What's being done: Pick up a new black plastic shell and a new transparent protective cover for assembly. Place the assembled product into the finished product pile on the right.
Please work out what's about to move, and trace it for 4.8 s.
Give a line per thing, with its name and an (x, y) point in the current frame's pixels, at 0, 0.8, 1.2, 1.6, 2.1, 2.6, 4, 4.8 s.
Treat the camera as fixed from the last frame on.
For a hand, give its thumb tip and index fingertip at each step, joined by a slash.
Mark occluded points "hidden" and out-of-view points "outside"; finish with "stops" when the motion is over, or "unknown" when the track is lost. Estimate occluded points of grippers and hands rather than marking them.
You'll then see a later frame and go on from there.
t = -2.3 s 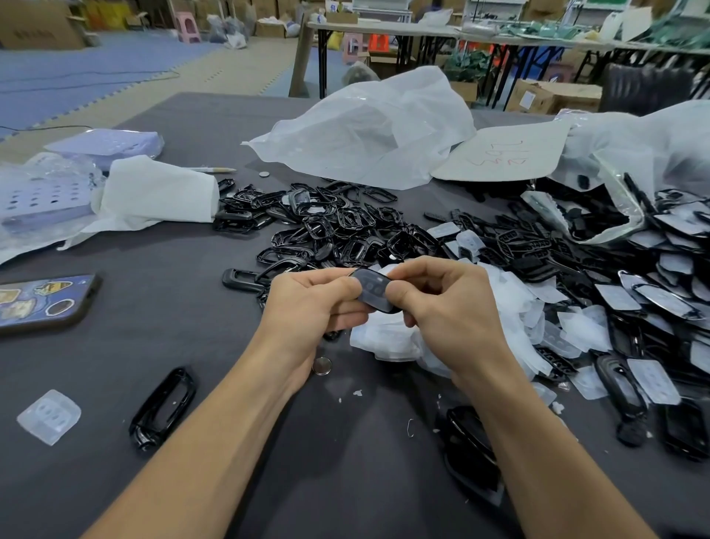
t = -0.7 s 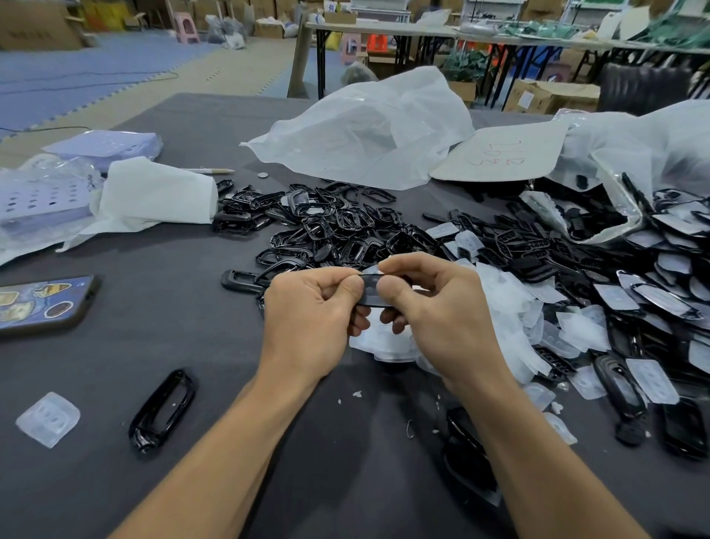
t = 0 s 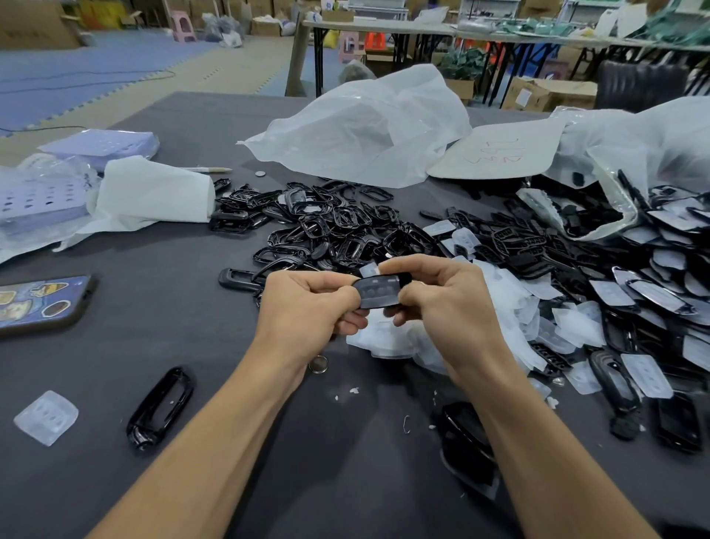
black key fob shell with translucent cover: (379, 290) (620, 234) hidden hidden hidden hidden hidden hidden
black plastic key fob shell: hidden hidden hidden (334, 297) (321, 293) (362, 289) (380, 291) (381, 277)
black plastic button insert: hidden hidden hidden hidden (498, 256) (383, 285) (380, 286) (382, 273)
left hand: (349, 301)/(368, 291) (336, 287)/(349, 288) (335, 296)/(334, 247) (340, 296)/(350, 294) (333, 295)/(348, 286) (349, 270)/(358, 268) (368, 280)/(380, 286) (378, 293)/(374, 276)
right hand: (405, 297)/(382, 269) (601, 281)/(603, 227) (532, 256)/(510, 237) (508, 235)/(486, 232) (512, 258)/(493, 247) (391, 283)/(375, 271) (390, 277)/(384, 273) (388, 286)/(382, 284)

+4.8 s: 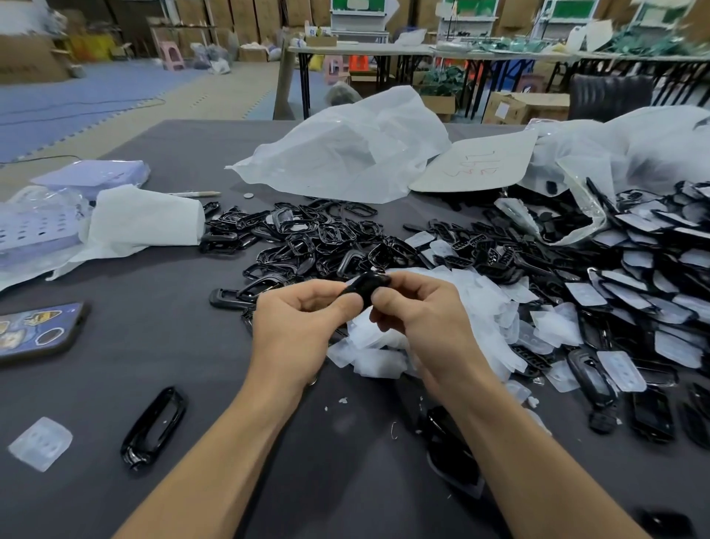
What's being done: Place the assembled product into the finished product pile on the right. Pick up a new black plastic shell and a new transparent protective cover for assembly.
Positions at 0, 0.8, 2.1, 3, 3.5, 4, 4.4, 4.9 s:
black plastic key fob shell: (364, 289) (374, 287) (335, 293) (347, 308) (335, 299) (352, 308) (359, 311) (361, 307)
translucent protective cover: hidden hidden (401, 284) (389, 277) (378, 300) (360, 317) stops
left hand: (362, 305)/(357, 288) (370, 311)/(373, 303) (332, 293)/(328, 280) (345, 309)/(348, 283) (332, 299)/(333, 271) (353, 314)/(359, 288) (368, 305)/(364, 295) (361, 307)/(358, 298)
right hand: (372, 298)/(365, 296) (373, 288)/(369, 316) (404, 289)/(384, 274) (399, 261)/(393, 272) (380, 305)/(373, 303) (366, 296)/(371, 300) (368, 287)/(373, 300) (385, 283)/(385, 285)

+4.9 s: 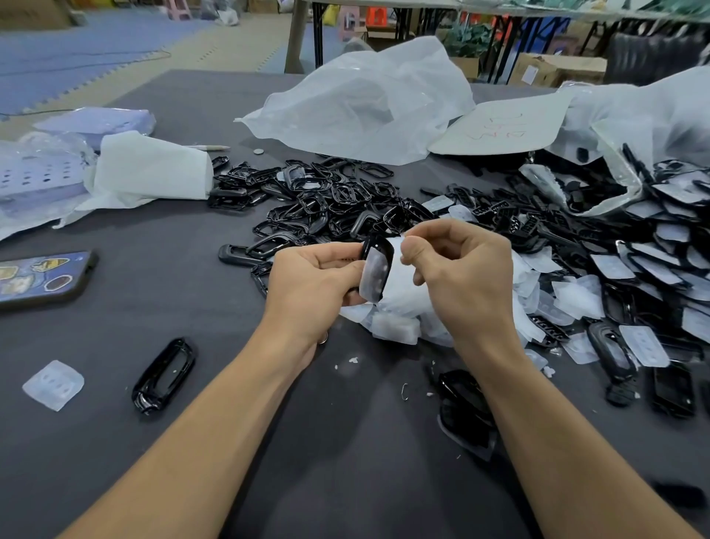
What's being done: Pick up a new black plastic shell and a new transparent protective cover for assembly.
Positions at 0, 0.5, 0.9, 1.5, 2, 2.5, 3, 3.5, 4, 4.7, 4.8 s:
black plastic key fob shell: (376, 267) (376, 267) (374, 271) (382, 277) (386, 284) (386, 275) (387, 277) (389, 279) (392, 282) (382, 271) (382, 268)
translucent protective cover: (374, 275) (374, 279) (376, 267) (384, 273) (385, 273) (385, 270) (386, 271) (388, 274) (391, 276) (378, 269) (379, 266)
left hand: (377, 266)/(373, 257) (381, 264)/(381, 247) (388, 263)/(380, 246) (389, 272)/(391, 254) (382, 286)/(399, 267) (387, 287)/(394, 264) (378, 286)/(397, 271) (379, 284)/(400, 277) (382, 287)/(403, 281) (366, 264)/(376, 249) (366, 261)/(373, 246)
right hand: (404, 242)/(404, 243) (387, 261)/(388, 257) (389, 259)/(394, 256) (382, 259)/(400, 268) (399, 275)/(393, 266) (403, 262)/(398, 251) (404, 260)/(395, 252) (399, 262)/(397, 257) (393, 265)/(400, 262) (392, 267)/(380, 263) (389, 261)/(382, 252)

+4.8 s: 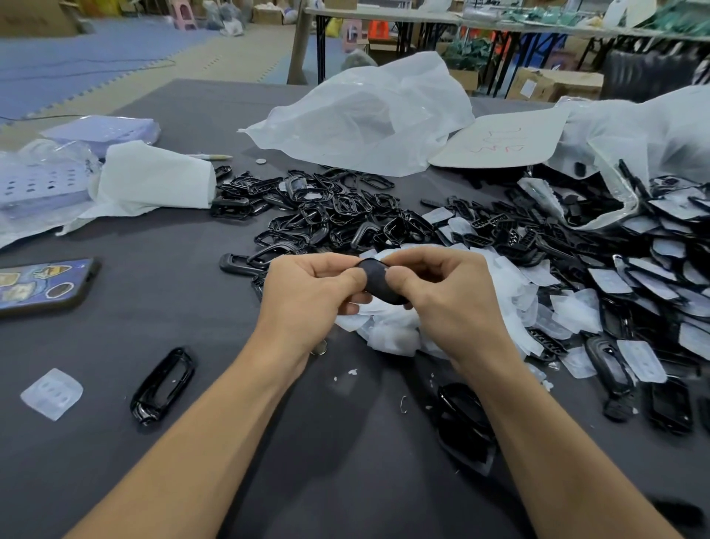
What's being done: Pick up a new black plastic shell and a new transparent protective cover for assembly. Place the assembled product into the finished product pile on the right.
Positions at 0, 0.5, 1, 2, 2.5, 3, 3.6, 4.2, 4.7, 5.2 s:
black plastic key fob shell: (382, 281) (388, 276) (385, 276) (384, 281) (584, 229) hidden hidden hidden hidden hidden
translucent protective cover: (378, 279) (382, 277) (380, 276) (381, 282) (577, 227) hidden hidden hidden hidden hidden
black plastic key fob shell: hidden hidden hidden hidden hidden (328, 277) (299, 266) (363, 268) (368, 274) (369, 267)
black plastic button insert: hidden hidden hidden hidden hidden hidden (429, 235) (382, 266) (398, 261) (373, 270)
left hand: (366, 273)/(373, 259) (377, 284)/(379, 272) (369, 286)/(376, 280) (356, 287)/(366, 280) (329, 267)/(338, 246) (319, 278)/(336, 265) (318, 244)/(337, 229) (348, 276)/(353, 247) (361, 280)/(359, 236) (353, 267)/(363, 232)
right hand: (388, 274)/(382, 265) (395, 271)/(384, 261) (393, 272)/(379, 260) (391, 298)/(374, 262) (560, 241)/(579, 225) (478, 250)/(453, 236) (436, 233)/(440, 210) (387, 268)/(393, 241) (400, 267)/(405, 247) (383, 274)/(383, 254)

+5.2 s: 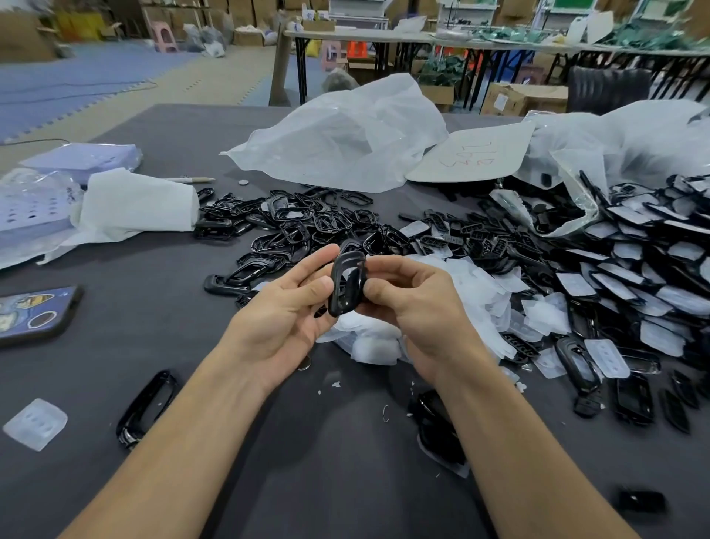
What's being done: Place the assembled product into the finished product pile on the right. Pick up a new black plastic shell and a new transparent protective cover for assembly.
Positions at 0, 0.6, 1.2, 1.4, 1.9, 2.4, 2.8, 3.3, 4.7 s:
left hand: (332, 284)/(341, 249) (346, 291)/(350, 267) (355, 308)/(359, 283) (358, 313)/(363, 291) (357, 319)/(370, 291) (362, 314)/(366, 283) (354, 309)/(357, 282) (357, 306)/(363, 281) (338, 286)/(349, 288)
right hand: (362, 289)/(360, 270) (360, 292)/(360, 270) (363, 301)/(359, 278) (359, 299)/(356, 281) (359, 294)/(359, 291) (367, 293)/(372, 288) (358, 288)/(359, 279) stops

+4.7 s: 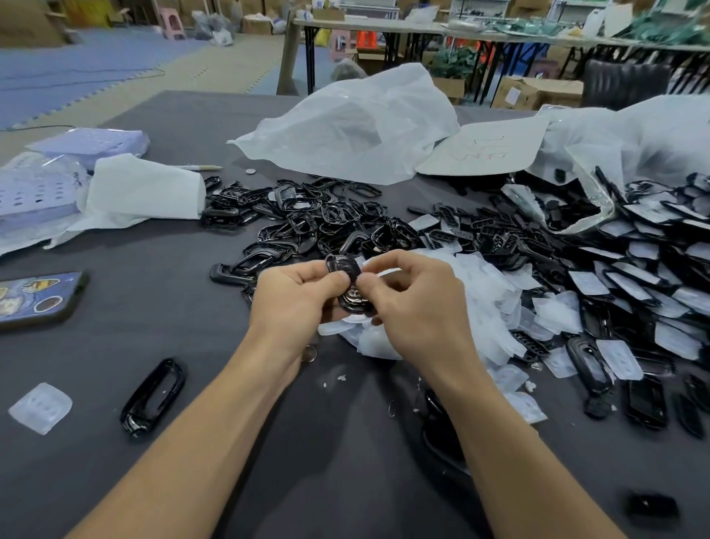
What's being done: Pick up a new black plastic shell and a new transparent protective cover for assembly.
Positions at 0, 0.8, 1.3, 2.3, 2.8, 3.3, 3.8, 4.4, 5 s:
black plastic key fob shell: (349, 283) (324, 282) (346, 288) (340, 301) (343, 302) (335, 295) (342, 303) (346, 295) (350, 302)
translucent protective cover: hidden hidden (383, 283) (369, 271) (365, 270) (399, 258) (378, 278) (377, 269) (375, 268)
left hand: (345, 278)/(357, 281) (320, 278)/(331, 261) (343, 274)/(356, 263) (347, 295)/(372, 271) (343, 299)/(367, 289) (334, 290)/(352, 270) (349, 295)/(373, 282) (345, 290)/(362, 274) (355, 293)/(370, 295)
right hand: (362, 276)/(363, 274) (379, 287)/(372, 294) (387, 269)/(381, 283) (378, 273)/(380, 269) (362, 276)/(362, 285) (405, 249)/(412, 264) (379, 262)/(382, 273) (386, 261)/(387, 273) (378, 268)/(383, 271)

